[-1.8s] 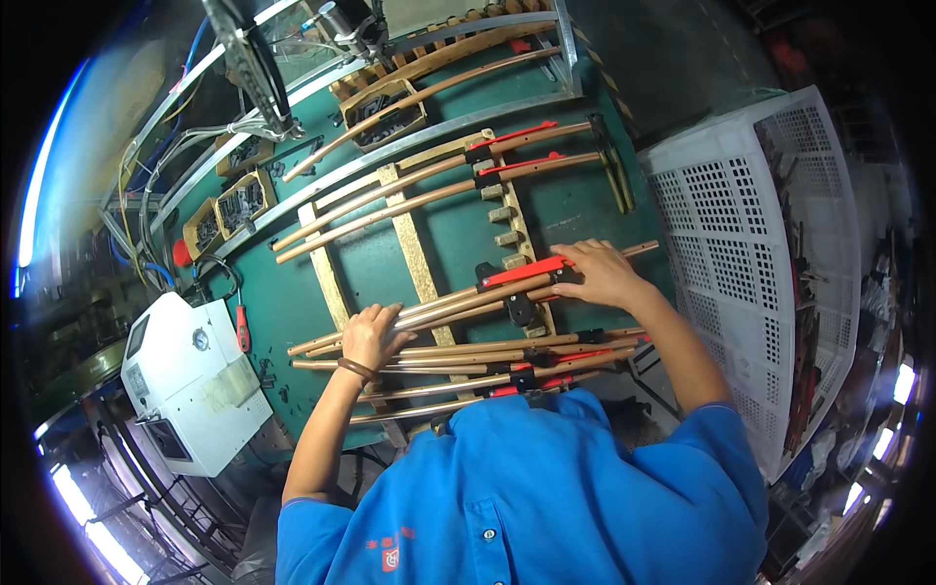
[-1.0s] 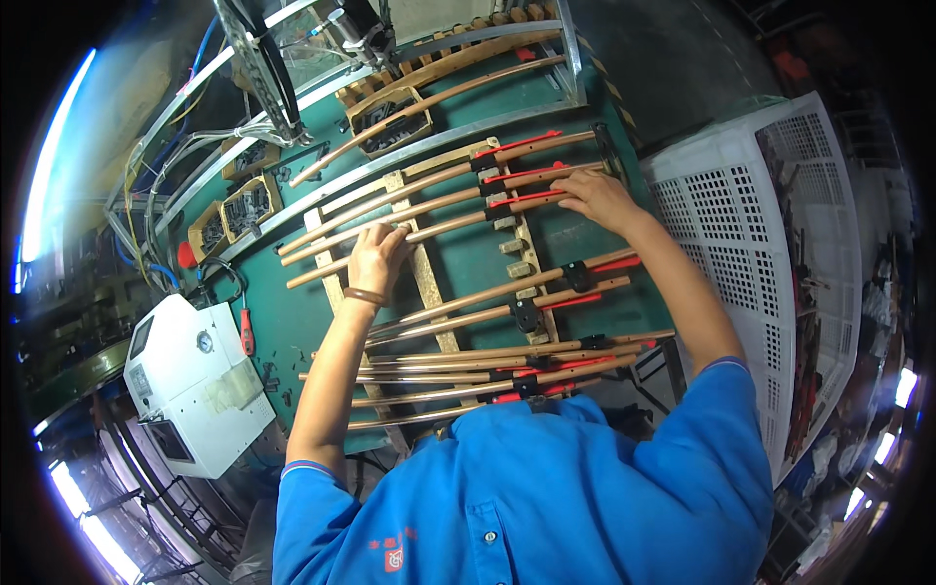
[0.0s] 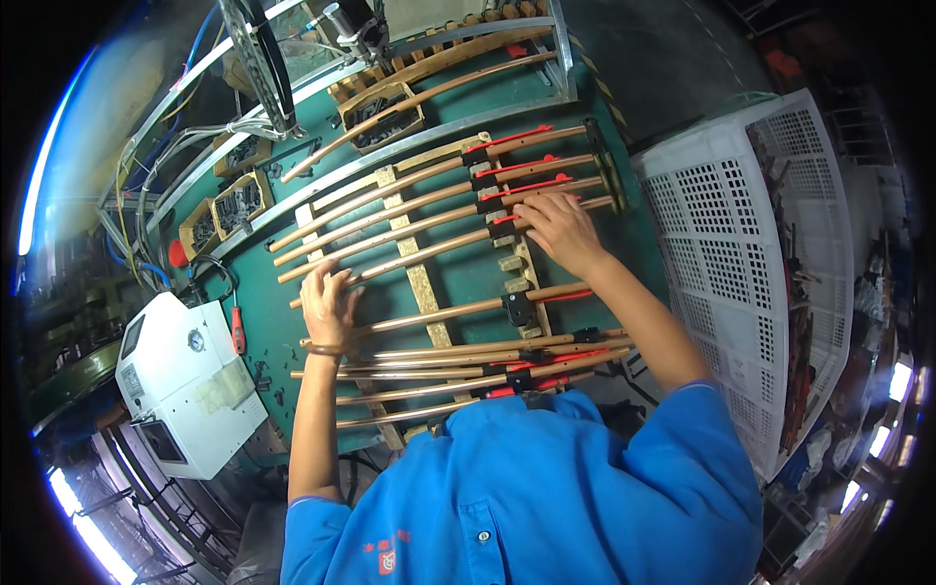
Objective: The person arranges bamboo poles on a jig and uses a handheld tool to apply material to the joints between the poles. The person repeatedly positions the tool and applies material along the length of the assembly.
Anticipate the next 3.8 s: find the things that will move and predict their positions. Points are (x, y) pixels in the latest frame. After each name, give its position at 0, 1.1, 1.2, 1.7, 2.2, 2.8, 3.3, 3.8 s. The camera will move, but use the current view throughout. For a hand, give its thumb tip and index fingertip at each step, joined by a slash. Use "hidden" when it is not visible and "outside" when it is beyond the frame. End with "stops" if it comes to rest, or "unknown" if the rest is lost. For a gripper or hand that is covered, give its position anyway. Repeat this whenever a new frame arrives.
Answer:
copper-colored pole with red lever: (471, 348) (471, 348) (473, 351) (483, 302) (457, 294) stops
copper-colored pole with red lever: hidden hidden hidden (468, 360) (468, 360) (471, 310) (473, 324) (463, 318)
left hand: (356, 287)/(346, 273) (400, 330)/(400, 305) (416, 369)/(412, 344) (349, 349)/(343, 337) (402, 370)/(402, 352) (414, 336)/(406, 333) (418, 342)/(417, 342) (425, 377)/(423, 364)
right hand: (528, 235)/(524, 213) (567, 285)/(560, 246) (576, 341)/(569, 297) (558, 291)/(548, 267) (551, 335)/(548, 304) (571, 280)/(565, 269) (574, 303)/(571, 293) (565, 339)/(562, 306)

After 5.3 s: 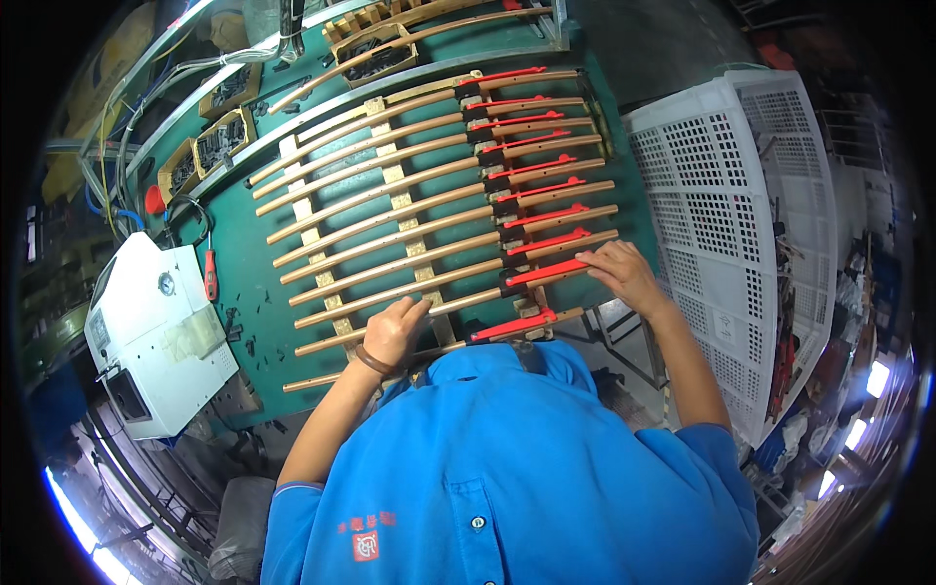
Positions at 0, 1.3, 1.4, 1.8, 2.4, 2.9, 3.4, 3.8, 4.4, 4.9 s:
copper-colored pole with red lever: (439, 351) (471, 322) (474, 323) (464, 313) hidden hidden hidden hidden hidden hidden
copper-colored pole with red lever: hidden hidden hidden hidden hidden hidden (593, 475) (591, 472) (630, 431) (482, 405)
left hand: (423, 320)/(428, 305) (443, 335)/(446, 321) (445, 334)/(449, 320) (434, 330)/(434, 316) (451, 304)/(447, 261) (433, 246)/(428, 206) (448, 363)/(470, 334) (513, 446)/(522, 425) (610, 469)/(614, 459) (434, 455)/(445, 447)
right hand: (593, 275)/(582, 258) (617, 294)/(615, 274) (618, 292)/(616, 273) (593, 281)/(595, 266) (564, 360)/(573, 346) (520, 498)/(524, 496) (595, 493)/(593, 499) (589, 492)/(591, 488) (601, 512)/(608, 508) (540, 448)/(544, 433)

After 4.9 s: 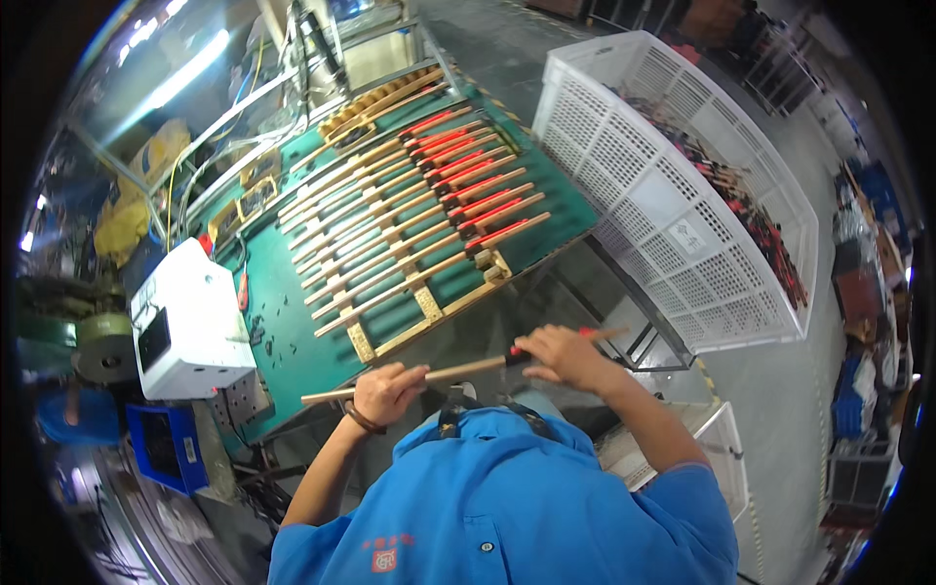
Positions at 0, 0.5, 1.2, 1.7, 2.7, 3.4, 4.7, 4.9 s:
copper-colored pole with red lever: (475, 366) (458, 293) (455, 331) stops
black power screwdriver with hoses: (325, 51) (325, 51) (325, 51) (325, 51) hidden (309, 29) (315, 117) (318, 114)
left hand: (420, 387)/(427, 369) (424, 310)/(425, 291) (419, 290)/(400, 264) (412, 285)/(392, 260) (300, 320)/(296, 318) (313, 277)/(308, 275) (348, 238)/(353, 235) (352, 232)/(357, 229)
right hand: (533, 369)/(528, 346) (506, 267)/(494, 252) (478, 267)/(463, 240) (484, 262)/(467, 239) (378, 191)/(364, 187) (306, 48)/(309, 40) (306, 98)/(317, 75) (308, 98)/(318, 74)

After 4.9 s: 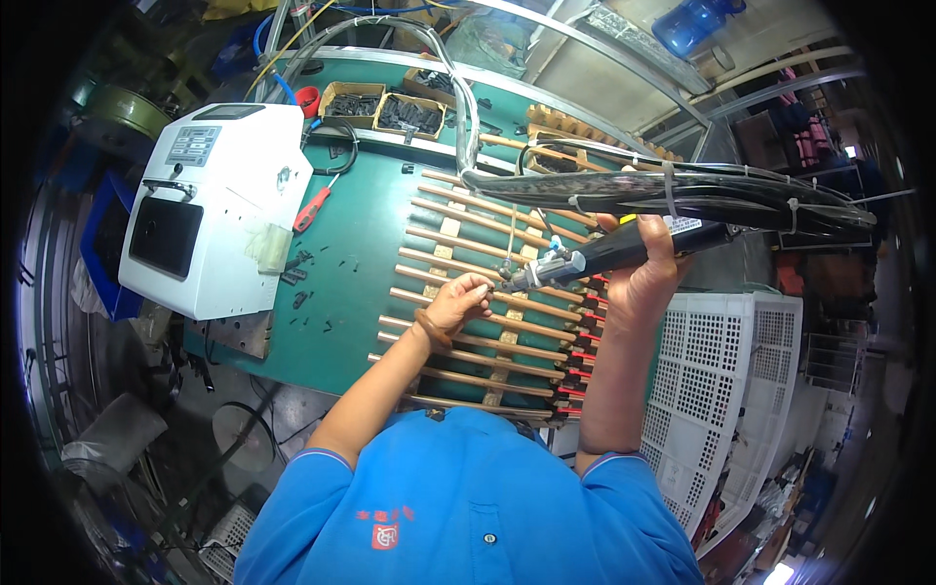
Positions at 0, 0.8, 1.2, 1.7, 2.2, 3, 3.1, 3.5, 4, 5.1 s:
black power screwdriver with hoses: (629, 247) (616, 262) (631, 231) (707, 220) (680, 231) (674, 237) (670, 247) (672, 267) (698, 220) (684, 192)
handful of small black plastic clips: hidden hidden hidden (406, 114) (404, 114) (375, 179) (386, 209) (486, 299) (507, 417) (488, 419)
left hand: (484, 287)/(489, 285) (484, 282)/(485, 278) (482, 262)/(495, 269) (393, 139)/(387, 125) (420, 120)/(407, 106) (367, 162)/(380, 159) (381, 191)/(395, 186) (501, 298)/(495, 288) (507, 434)/(521, 432) (487, 426)/(496, 417)
right hand: (643, 215)/(671, 184) (628, 237)/(651, 191) (645, 199)/(657, 168) (712, 192)/(720, 175) (688, 207)/(695, 189) (681, 215)/(691, 199) (679, 219)/(688, 203) (678, 234)/(692, 221) (682, 201)/(692, 189) (679, 162)/(688, 152)

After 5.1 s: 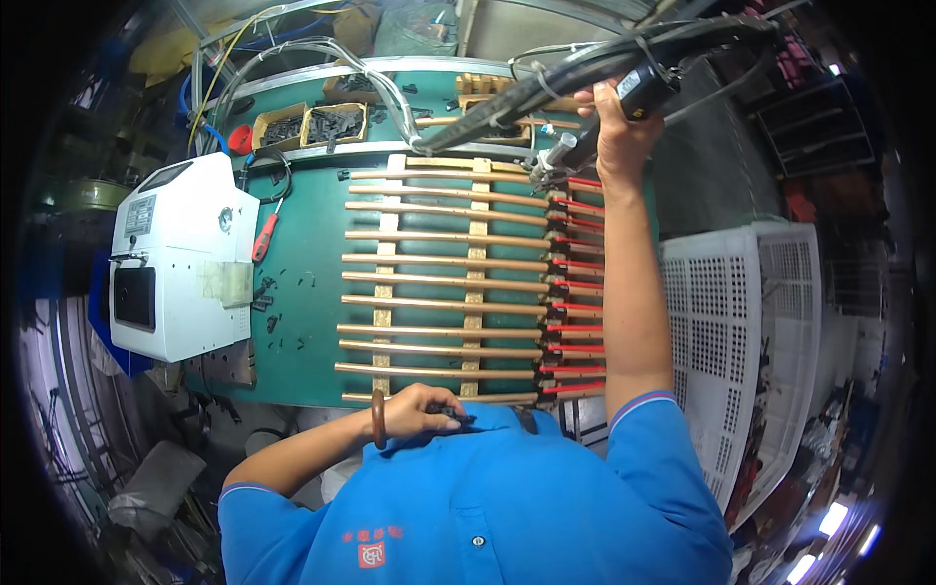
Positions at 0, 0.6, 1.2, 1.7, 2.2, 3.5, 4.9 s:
black power screwdriver with hoses: (614, 117) (564, 92) (539, 88) (536, 91) (538, 94) (513, 91) (508, 96)
left hand: (453, 422)/(463, 411) (456, 166)/(455, 170) (456, 183)/(460, 176) stops
right hand: (595, 84)/(605, 69) (533, 81)/(553, 64) (517, 62)/(533, 44) (513, 67)/(528, 48) (514, 72)/(529, 51) (490, 74)/(504, 61) (485, 104)/(497, 79)

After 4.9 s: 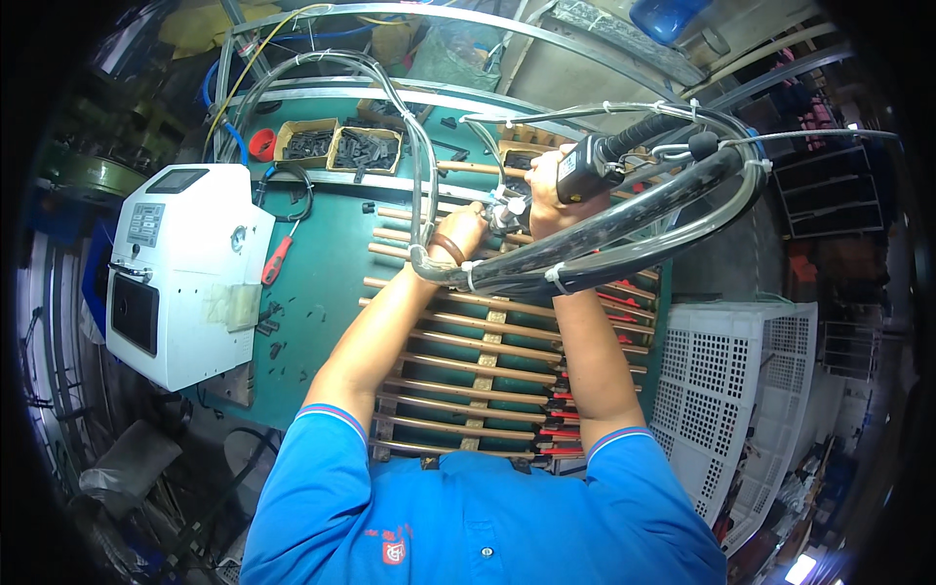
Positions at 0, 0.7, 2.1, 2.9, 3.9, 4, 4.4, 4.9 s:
black power screwdriver with hoses: (570, 178) (575, 166) (618, 283) (612, 292) (612, 324) (612, 324) (606, 327) (594, 336)
left hand: (483, 232)/(483, 225) (485, 233)/(484, 221) (350, 319)/(361, 307) (318, 305)/(314, 302) (478, 330)/(482, 325) (476, 330)/(480, 324) (464, 341)/(465, 334) (456, 346)/(463, 341)
right hand: (546, 184)/(561, 155) (539, 157)/(545, 156) (645, 245)/(666, 222) (633, 262)/(661, 235) (624, 279)/(643, 261) (623, 280)/(641, 261) (625, 283)/(637, 262) (614, 304)/(633, 276)

